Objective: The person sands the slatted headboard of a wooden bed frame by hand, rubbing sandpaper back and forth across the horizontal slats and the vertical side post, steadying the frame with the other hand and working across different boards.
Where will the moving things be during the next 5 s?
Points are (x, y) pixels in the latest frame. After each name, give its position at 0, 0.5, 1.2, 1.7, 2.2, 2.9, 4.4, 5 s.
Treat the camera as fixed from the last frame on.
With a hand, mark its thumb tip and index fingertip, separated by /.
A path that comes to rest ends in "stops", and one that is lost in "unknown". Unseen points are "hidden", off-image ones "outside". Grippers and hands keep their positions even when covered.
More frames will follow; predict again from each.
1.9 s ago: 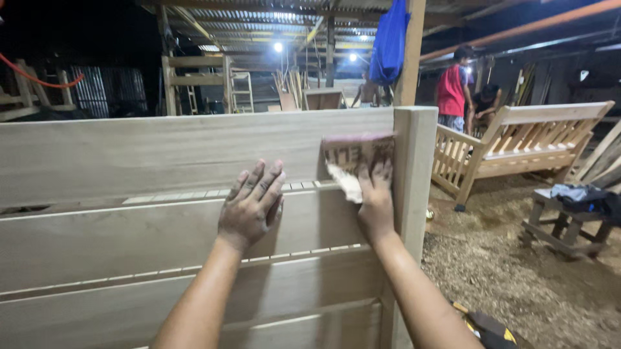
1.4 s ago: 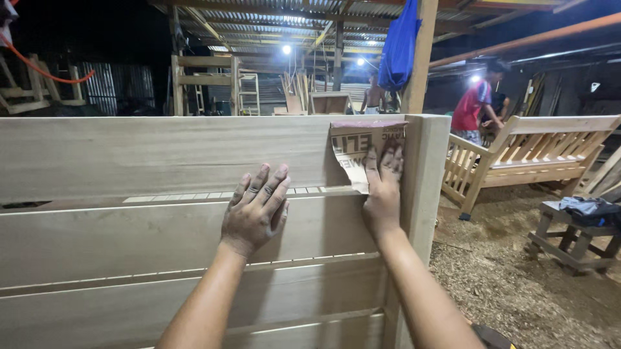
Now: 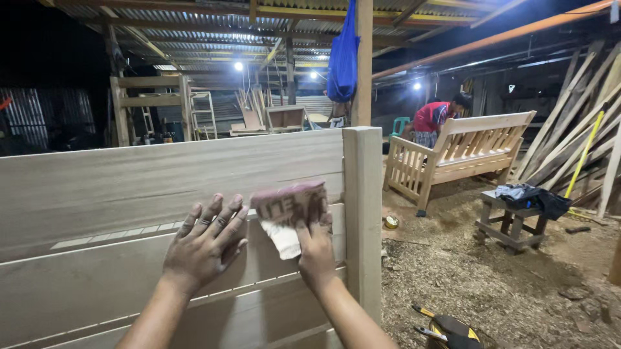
folded brown printed sandpaper sheet: (289, 215) (305, 188) (310, 176) (316, 178) (318, 154) (316, 156) (258, 160) (163, 204)
left hand: (241, 241)/(242, 207) (180, 228)/(156, 183) (213, 217)/(191, 170) (218, 213)/(197, 169) (220, 213)/(201, 172) (222, 209)/(205, 171) (174, 220)/(162, 194) (142, 226)/(148, 197)
right hand: (306, 223)/(303, 194) (317, 210)/(312, 183) (312, 203)/(306, 180) (312, 210)/(310, 188) (328, 187)/(323, 168) (319, 182)/(319, 152) (257, 182)/(261, 160) (278, 207)/(274, 205)

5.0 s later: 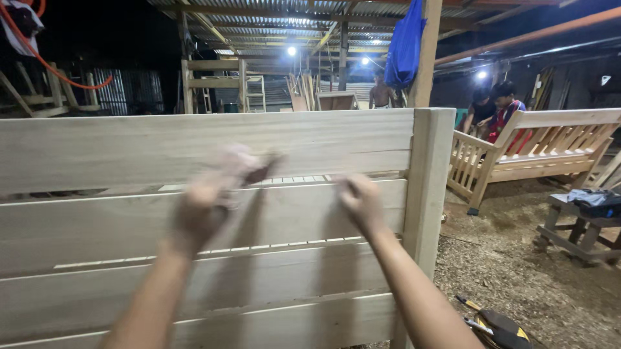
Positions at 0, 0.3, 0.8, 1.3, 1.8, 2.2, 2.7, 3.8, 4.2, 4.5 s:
folded brown printed sandpaper sheet: (243, 169) (241, 171) (342, 141) (253, 159) (262, 157) (294, 155) (300, 156) (346, 143) (323, 145) (289, 165)
left hand: (227, 185)/(232, 161) (222, 180)/(224, 154) (346, 174)/(360, 153) (282, 196)/(291, 177) (288, 186)/(301, 167) (310, 184)/(328, 166) (318, 190)/(332, 177) (361, 168)/(369, 150) (347, 171)/(363, 152) (314, 197)/(334, 178)
right hand: (336, 183)/(333, 180) (366, 190)/(374, 181) (364, 191)/(373, 181) (349, 198)/(366, 183) (349, 198)/(366, 180) (347, 205)/(365, 181) (350, 207)/(366, 182) (349, 209)/(363, 180) (352, 207)/(363, 180) (357, 207)/(366, 179)

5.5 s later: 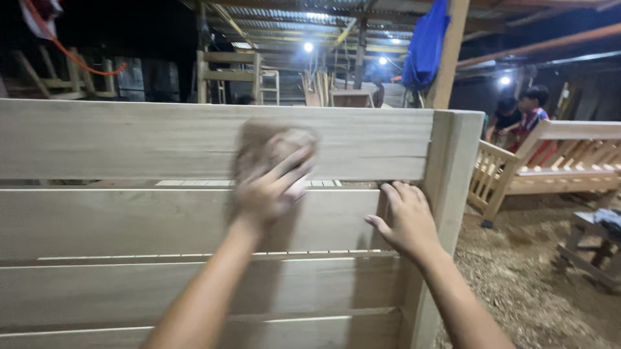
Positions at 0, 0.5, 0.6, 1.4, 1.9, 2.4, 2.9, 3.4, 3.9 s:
folded brown printed sandpaper sheet: (277, 158) (251, 151) (291, 137) (279, 133) (313, 145) (336, 149) (386, 140) (47, 148) (161, 115)
left hand: (316, 174)/(325, 154) (294, 173)/(303, 153) (310, 164)/(320, 145) (313, 155)/(322, 132) (333, 171)/(347, 145) (359, 178)/(372, 151) (392, 170)/(418, 147) (140, 149)/(137, 125) (208, 109)/(215, 105)
right hand: (369, 215)/(388, 185) (374, 168)/(397, 152) (372, 160)/(396, 131) (372, 172)/(396, 134) (374, 178)/(394, 142) (382, 175)/(404, 145) (385, 192)/(425, 152) (386, 185)/(418, 148) (371, 138)/(394, 109)

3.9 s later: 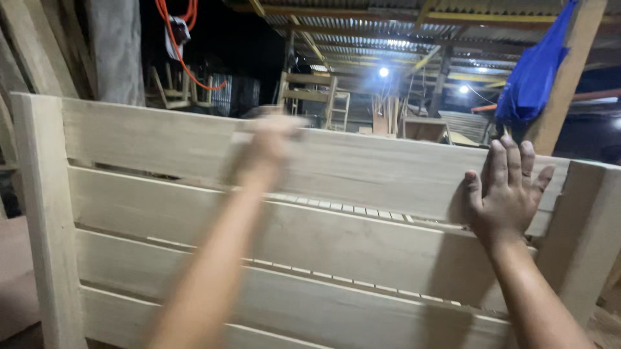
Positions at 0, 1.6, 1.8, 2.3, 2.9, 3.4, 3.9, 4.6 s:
folded brown printed sandpaper sheet: (264, 131) (214, 120) (344, 147) (275, 141) (218, 151) (180, 150) (171, 139) (223, 175)
left hand: (304, 129)/(310, 126) (266, 135)/(266, 128) (342, 163)/(344, 159) (289, 143)/(284, 123) (240, 154)/(224, 138) (220, 155)/(212, 137) (213, 150)/(205, 128) (255, 190)/(246, 163)

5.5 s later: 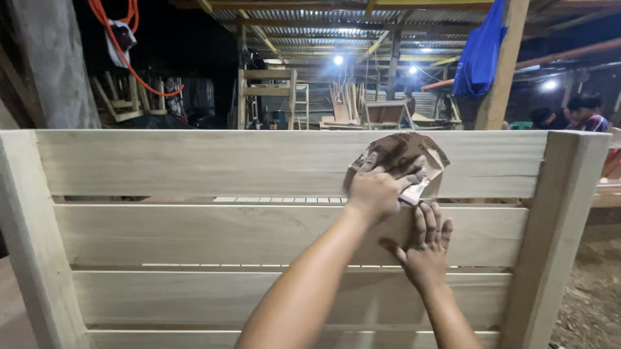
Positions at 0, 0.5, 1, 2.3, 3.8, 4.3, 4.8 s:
folded brown printed sandpaper sheet: (400, 165) (400, 172) (384, 160) (387, 159) (207, 159) (168, 190) (149, 262)
left hand: (387, 193)/(401, 179) (388, 200)/(399, 190) (381, 201)/(387, 180) (397, 200)/(416, 169) (228, 181)/(220, 147) (185, 196)/(179, 164) (166, 264)/(151, 236)
right hand: (383, 244)/(418, 206) (380, 244)/(418, 205) (379, 244)/(409, 206) (400, 245)/(430, 204) (254, 228)/(266, 183) (241, 230)/(250, 187) (240, 232)/(241, 198)

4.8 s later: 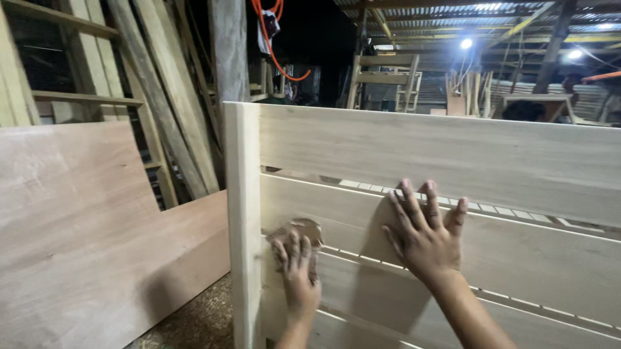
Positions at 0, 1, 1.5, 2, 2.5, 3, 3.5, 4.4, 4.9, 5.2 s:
folded brown printed sandpaper sheet: (296, 238) (275, 199) (273, 178) (262, 198) (264, 217) (270, 236) (286, 232) (309, 223) (280, 198) (334, 249)
left hand: (307, 243)/(303, 213) (294, 214)/(284, 191) (289, 201)/(279, 178) (280, 221)/(265, 200) (277, 229)/(263, 207) (283, 228)/(275, 206) (290, 226)/(290, 207) (303, 221)/(307, 207) (300, 208)/(290, 190) (340, 254)/(341, 235)
right hand: (386, 228)/(394, 192) (351, 274)/(341, 246) (346, 281)/(338, 249) (338, 279)/(331, 249) (336, 279)/(330, 249) (339, 282)/(333, 252) (340, 282)/(335, 252) (367, 273)/(365, 245) (387, 284)/(382, 256) (384, 283)/(380, 255)

